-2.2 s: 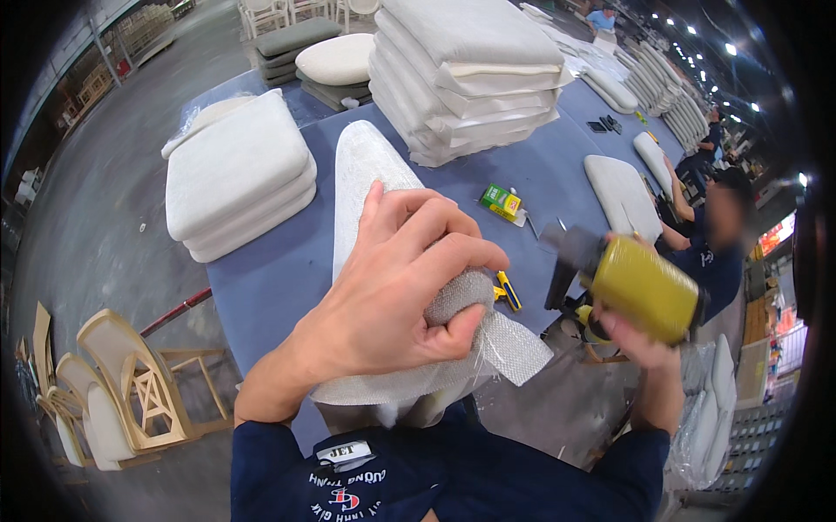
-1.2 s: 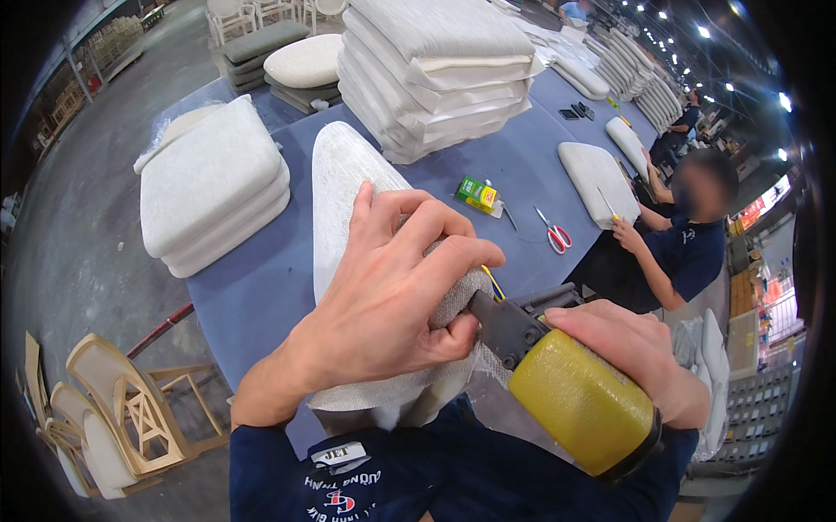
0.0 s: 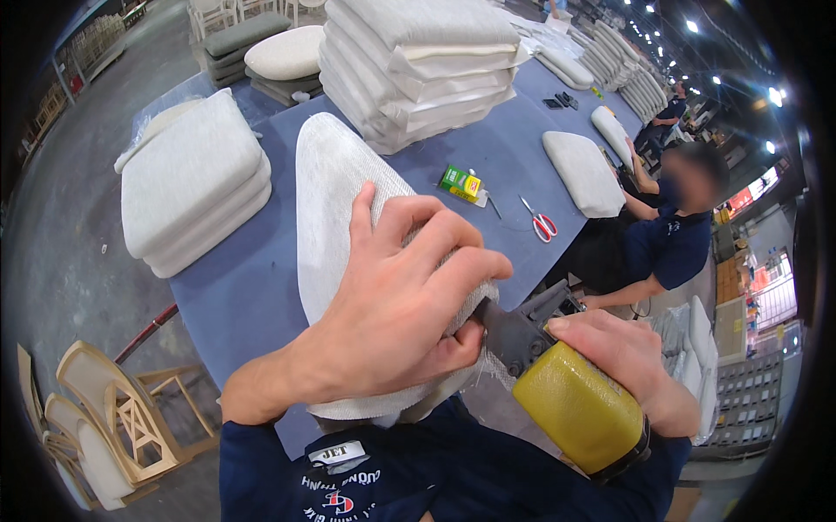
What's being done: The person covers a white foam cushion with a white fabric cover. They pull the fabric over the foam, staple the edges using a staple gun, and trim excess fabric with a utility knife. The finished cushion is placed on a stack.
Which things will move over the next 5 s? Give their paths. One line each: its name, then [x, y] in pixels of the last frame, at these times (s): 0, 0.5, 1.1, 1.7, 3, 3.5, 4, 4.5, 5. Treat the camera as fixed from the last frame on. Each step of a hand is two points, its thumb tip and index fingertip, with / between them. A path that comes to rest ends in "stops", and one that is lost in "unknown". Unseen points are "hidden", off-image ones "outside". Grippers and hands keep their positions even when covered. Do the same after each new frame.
white fabric-covered seat cushion: [359, 258] [379, 287] [317, 323] [263, 363] [396, 349] [383, 343] [386, 344] [427, 303] [363, 297]
yellow and black pneumatic staple gun: [568, 389] [577, 362] [516, 308] [498, 274] hidden hidden hidden hidden hidden
left hand: [440, 321]/[498, 274] [458, 294]/[507, 242] [398, 401]/[419, 319] [334, 481]/[341, 429] unknown
right hand: [555, 392]/[548, 324] [562, 365]/[564, 293] [505, 294]/[512, 264] [477, 258]/[485, 228] [543, 320]/[475, 279] [536, 323]/[465, 283] [541, 325]/[468, 290] [481, 213]/[477, 187] [482, 233]/[478, 213]

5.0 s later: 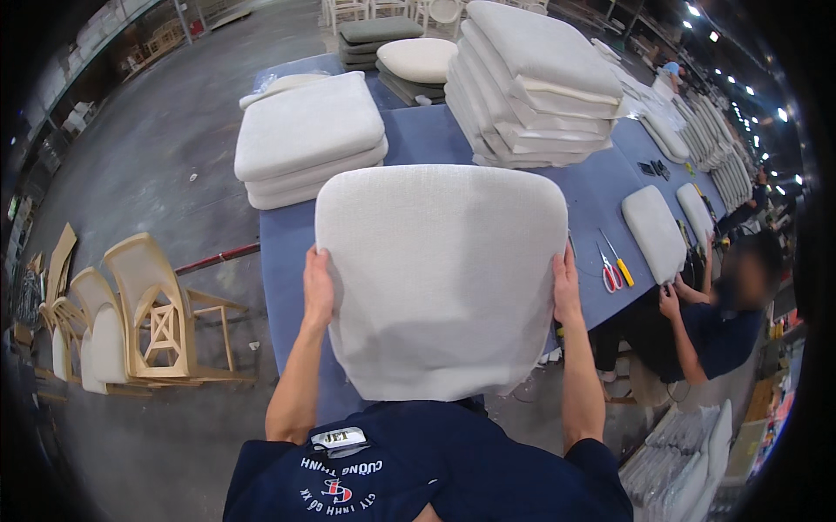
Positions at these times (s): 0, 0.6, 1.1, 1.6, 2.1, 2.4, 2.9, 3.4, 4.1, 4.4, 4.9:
white fabric-covered seat cushion: [441, 277] [388, 277] [384, 295] [371, 303] [389, 301] [395, 295] [385, 311] [383, 310] [392, 312] stops
left hand: [322, 255]/[325, 246] [229, 292]/[246, 270] [235, 320]/[253, 293] [239, 324]/[258, 296] [235, 339]/[255, 308] [237, 332]/[257, 306] [243, 348]/[258, 318] [300, 328]/[276, 295] [339, 306]/[318, 296] [330, 304]/[315, 296] [271, 310]/[285, 304]
right hand: [557, 254]/[558, 238] [534, 251]/[516, 233] [519, 247]/[550, 111] [356, 265]/[364, 185] [281, 344]/[258, 254] [253, 340]/[234, 273] [407, 258]/[403, 204] [467, 237]/[469, 210] [425, 254]/[435, 220] [472, 238]/[482, 219] [533, 228]/[517, 219]

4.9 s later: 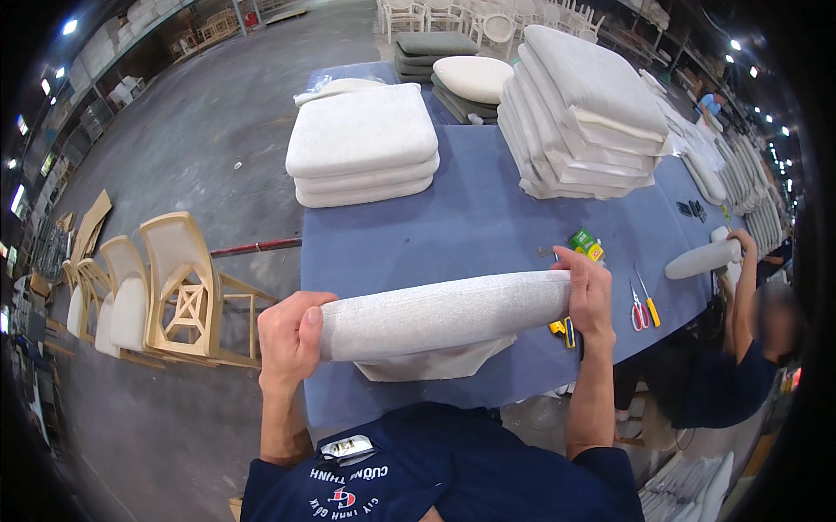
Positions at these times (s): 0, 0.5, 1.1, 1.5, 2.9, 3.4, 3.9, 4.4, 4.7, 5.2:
white fabric-covered seat cushion: [438, 322] [426, 320] [432, 317] [432, 323] [433, 326] [432, 326] [432, 327] [432, 327] [430, 324] [421, 324]
left hand: [316, 306]/[329, 302] [298, 299]/[324, 294] [291, 306]/[321, 293] [287, 323]/[319, 305] [271, 329]/[312, 311] [272, 330]/[313, 313] [273, 332]/[312, 312] [273, 332]/[312, 312] [271, 329]/[312, 310] [271, 320]/[310, 302]
right hand: [575, 258]/[559, 247] [511, 267]/[516, 254] [586, 247]/[555, 244] [606, 261]/[560, 260] [605, 274]/[565, 273] [606, 275]/[566, 273] [604, 275]/[566, 273] [603, 274]/[565, 273] [602, 271]/[565, 271] [548, 256]/[541, 244]

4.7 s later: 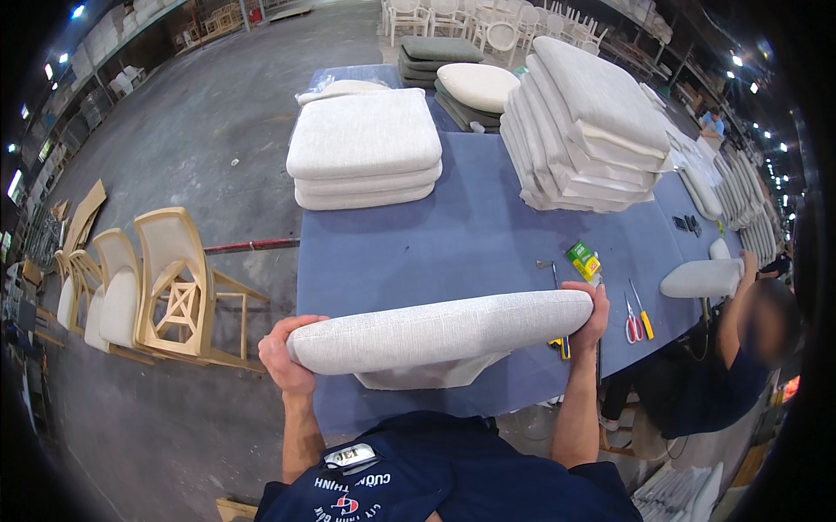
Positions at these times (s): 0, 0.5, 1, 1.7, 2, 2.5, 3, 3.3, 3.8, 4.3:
white fabric-covered seat cushion: [435, 337] [428, 337] [425, 338] [462, 334] [463, 336] [464, 332] [483, 336] [488, 331] [482, 331] [462, 329]
left hand: [273, 338]/[314, 318] [273, 328]/[312, 310] [274, 332]/[311, 313] [248, 328]/[285, 311] [259, 326]/[285, 307] [271, 310]/[288, 296] [387, 304]/[370, 276] [463, 302]/[458, 265] [369, 300]/[349, 263] [267, 305]/[290, 291]
right hand: [604, 287]/[567, 286] [557, 273]/[548, 260] [462, 310]/[471, 268] [359, 345]/[386, 283] [383, 336]/[419, 297] [567, 272]/[556, 279] [568, 271]/[555, 269] [567, 268]/[555, 270] [565, 270]/[552, 272] [569, 276]/[555, 273]

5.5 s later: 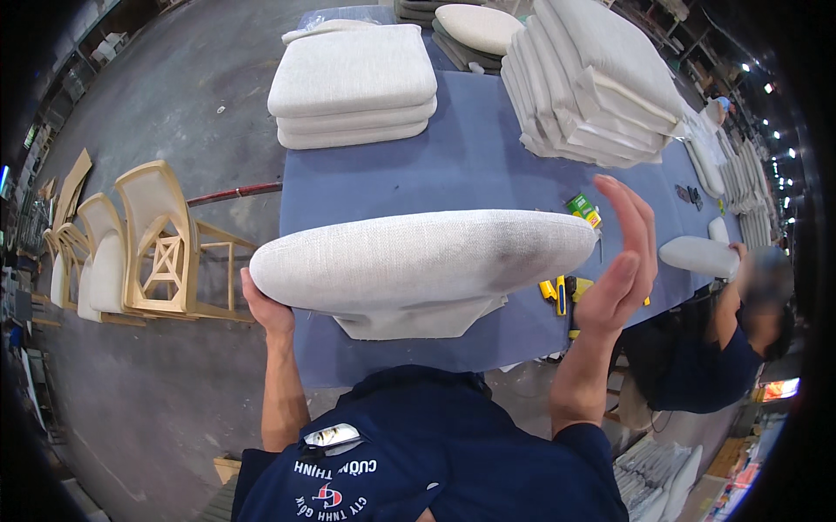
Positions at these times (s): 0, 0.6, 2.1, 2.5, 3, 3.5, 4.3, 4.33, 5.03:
white fabric-covered seat cushion: [421, 268] [422, 268] [406, 299] [408, 301] [410, 303] [411, 299] [412, 309] [412, 309] [413, 301]
left hand: [237, 273]/[266, 254] [230, 278]/[245, 249] [319, 322]/[303, 308] [320, 320]/[306, 309] [316, 321]/[304, 309] [315, 324]/[302, 313] [331, 365]/[325, 358] [331, 364]/[325, 358] [334, 259]/[321, 239]
right hand: [625, 246]/[604, 180] [478, 232]/[510, 232] [504, 312]/[503, 303] [508, 334]/[504, 326] [507, 373]/[494, 371] [502, 372]/[508, 361] [455, 378]/[443, 384] [453, 378]/[442, 382] [446, 384]/[441, 380]

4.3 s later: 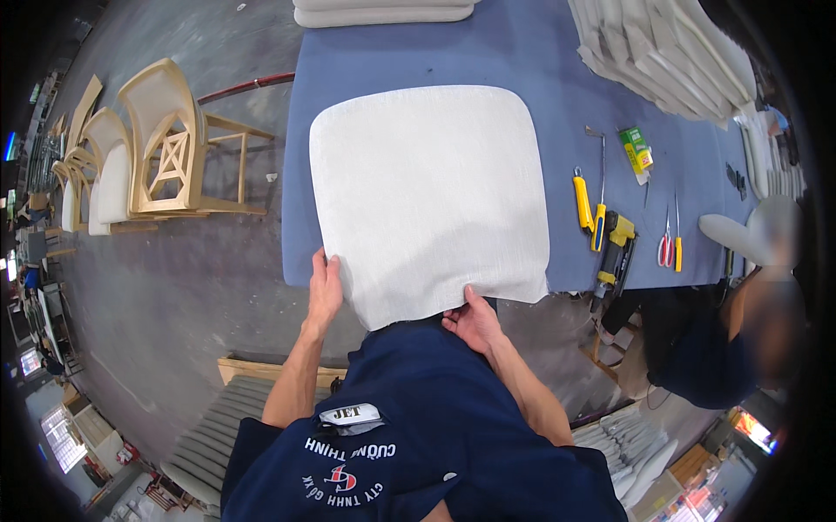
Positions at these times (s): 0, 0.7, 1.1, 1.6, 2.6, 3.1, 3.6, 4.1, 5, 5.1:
white fabric-covered seat cushion: [430, 201] [432, 192] [434, 194] [439, 194] [447, 198] [430, 187] [427, 193] [394, 204] [442, 268] [439, 269]
left hand: [331, 257]/[326, 249] [342, 135]/[329, 112] [425, 85]/[417, 65] [429, 75]/[421, 69] [447, 134]/[453, 99] [456, 258]/[461, 217] [465, 272]/[467, 232] [469, 286]/[474, 251] [377, 270]/[423, 272] [390, 267]/[433, 273]
right hand: [466, 288]/[452, 291] [457, 294]/[452, 287] [455, 297]/[447, 296] [449, 299]/[443, 297] [437, 284]/[426, 284] [447, 281]/[438, 275] [461, 276]/[450, 264] [475, 274]/[478, 257] [457, 275]/[441, 275] [459, 275]/[444, 276]

